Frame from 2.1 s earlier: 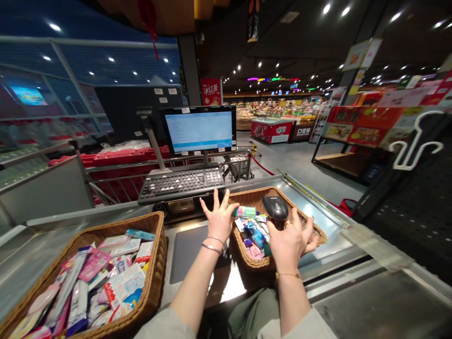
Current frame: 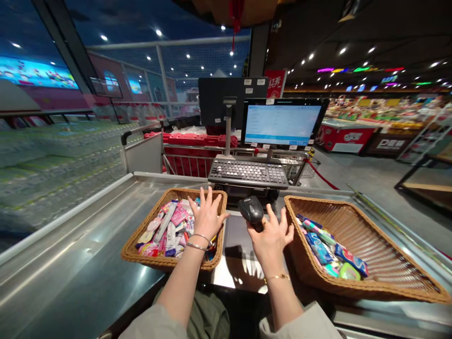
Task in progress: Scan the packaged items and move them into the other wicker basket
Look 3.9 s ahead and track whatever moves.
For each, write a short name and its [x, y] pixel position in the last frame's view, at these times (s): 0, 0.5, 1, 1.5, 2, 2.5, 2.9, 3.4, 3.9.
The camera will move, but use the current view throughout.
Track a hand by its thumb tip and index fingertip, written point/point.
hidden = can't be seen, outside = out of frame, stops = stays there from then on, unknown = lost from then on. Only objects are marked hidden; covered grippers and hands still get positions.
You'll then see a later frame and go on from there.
black handheld barcode scanner: [251, 210] [237, 211] [238, 209] [240, 208] [241, 208] [243, 208] [245, 209] stops
white and red chocolate box: [200, 239] [200, 239] [200, 239] [200, 239] [202, 232] [206, 209] [209, 198] [219, 189] [223, 189]
left hand: [226, 212]/[221, 196] [203, 222]/[199, 208] [187, 238]/[197, 218] [186, 244]/[208, 228] [189, 243]/[203, 222] [202, 220]/[203, 199] [207, 209]/[203, 189] [219, 201]/[209, 182] [224, 201]/[213, 182]
right hand: [253, 222]/[255, 218] [239, 222]/[240, 219] [239, 221]/[241, 219] [241, 220]/[243, 218] [243, 219]/[244, 218] [244, 218]/[246, 220] [245, 219]/[248, 220] [248, 220]/[250, 219] [248, 221]/[249, 221]

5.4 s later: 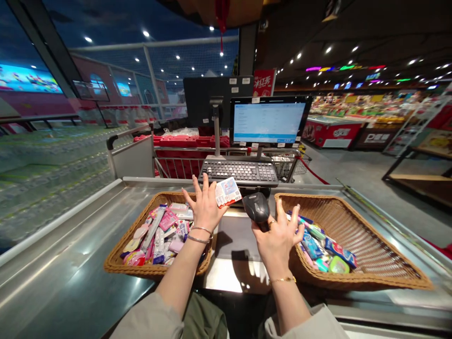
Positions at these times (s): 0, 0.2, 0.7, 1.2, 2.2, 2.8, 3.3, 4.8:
black handheld barcode scanner: [257, 207] [266, 208] [292, 211] [320, 215] [355, 223] [355, 224] [332, 216] [235, 209]
white and red chocolate box: [227, 192] [234, 192] [255, 195] [277, 200] [307, 214] [303, 218] [293, 220] [293, 220]
left hand: [227, 204]/[215, 183] [235, 205]/[223, 183] [254, 208]/[244, 183] [277, 212]/[268, 186] [304, 221]/[307, 199] [306, 219]/[307, 197] [292, 212]/[285, 189] [189, 221]/[179, 203]
right hand: [257, 220]/[261, 216] [266, 221]/[271, 215] [289, 221]/[296, 219] [316, 227]/[321, 229] [350, 234]/[352, 236] [350, 233]/[352, 235] [327, 227]/[331, 228] [234, 220]/[237, 220]

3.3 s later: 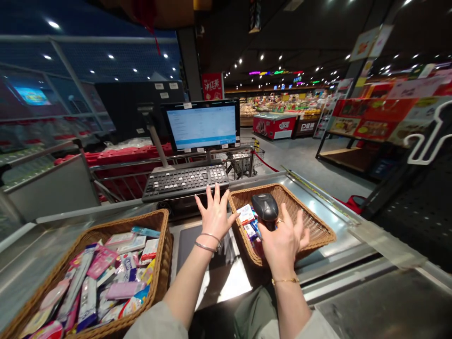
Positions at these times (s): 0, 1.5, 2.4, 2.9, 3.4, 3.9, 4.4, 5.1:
black handheld barcode scanner: [265, 208] [181, 226] stops
long white pack with blue end: [76, 282] [76, 282] [76, 282] [76, 282] [62, 293] [93, 260] stops
left hand: [237, 212]/[228, 191] [130, 256]/[113, 238] [82, 269]/[103, 249] [73, 277]/[89, 262] [76, 263]/[68, 265] [74, 257]/[63, 271] [82, 276]/[83, 258] [81, 271]/[83, 264]
right hand: [261, 220]/[266, 219] [181, 239]/[186, 237] stops

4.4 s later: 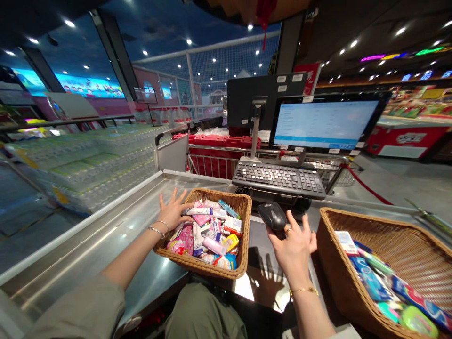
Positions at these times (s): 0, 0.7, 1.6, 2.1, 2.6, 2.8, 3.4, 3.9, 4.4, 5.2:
black handheld barcode scanner: [273, 217] [274, 218] [297, 222] [311, 227] [310, 229] [308, 229] [305, 230] [320, 229] [363, 237] [445, 261]
long white pack with blue end: [199, 211] [199, 212] [255, 207] [281, 208] [285, 204] [284, 203] [282, 203] [290, 203] [317, 209] [361, 227]
left hand: [193, 217]/[194, 205] [192, 213]/[193, 209] [247, 213]/[244, 209] [270, 211]/[267, 208] [274, 210]/[271, 205] [273, 209]/[271, 205] [273, 209]/[270, 205] [278, 209]/[276, 204] [303, 215]/[300, 210] [336, 223]/[337, 219]
right hand: [272, 229]/[275, 231] [274, 230]/[277, 231] [297, 235]/[299, 235] [312, 240]/[314, 238] [314, 245]/[314, 240] [312, 245]/[312, 241] [312, 248]/[309, 242] [323, 246]/[323, 239] [361, 253]/[368, 244] [434, 275]/[442, 273]

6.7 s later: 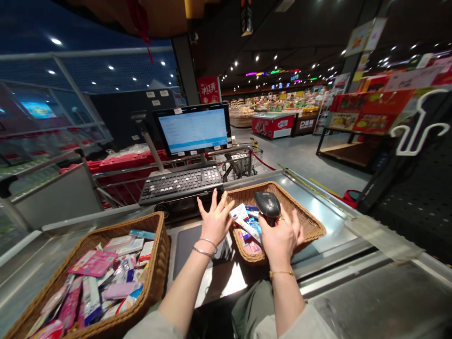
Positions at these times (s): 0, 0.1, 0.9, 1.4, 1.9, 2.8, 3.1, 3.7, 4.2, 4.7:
black handheld barcode scanner: [268, 204] [265, 204] [200, 218] [179, 227] [166, 233] [162, 236] [161, 236] [166, 234] [172, 232] [177, 230]
flat pink packet: [93, 263] [93, 263] [93, 263] [93, 263] [93, 263] [105, 254] [117, 244] [137, 232] [146, 228] [156, 224]
left hand: [234, 217]/[235, 203] [232, 217]/[232, 203] [176, 231]/[170, 215] [132, 254]/[127, 235] [98, 280]/[103, 250] [107, 267]/[110, 244] [123, 252]/[119, 236] [142, 237]/[137, 224] unknown
right hand: [262, 215]/[270, 211] [259, 215]/[268, 211] [198, 231]/[205, 224] [176, 238]/[182, 234] [167, 246]/[171, 243] [164, 247]/[166, 245] [164, 247]/[166, 244] [169, 245]/[171, 242] [174, 243]/[176, 239] [180, 242]/[182, 238]

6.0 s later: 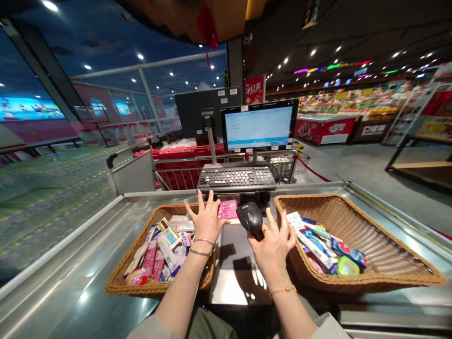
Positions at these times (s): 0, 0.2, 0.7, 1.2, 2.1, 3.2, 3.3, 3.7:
black handheld barcode scanner: [250, 217] [259, 215] [284, 216] [312, 216] [362, 222] [332, 216] [323, 214] [280, 213]
flat pink packet: [227, 210] [234, 209] [257, 209] [280, 210] [322, 217] hidden hidden [343, 231]
left hand: [225, 218]/[222, 201] [231, 216]/[227, 200] [252, 216]/[247, 198] [273, 218]/[268, 199] [302, 219]/[313, 203] [282, 212]/[277, 191] [275, 212]/[269, 191] [249, 217]/[243, 196]
right hand: [253, 230]/[255, 224] [262, 229]/[265, 222] [285, 229]/[291, 223] [309, 228]/[315, 229] [354, 229]/[358, 233] [328, 226]/[337, 225] [318, 225]/[326, 224] [280, 226]/[284, 220]

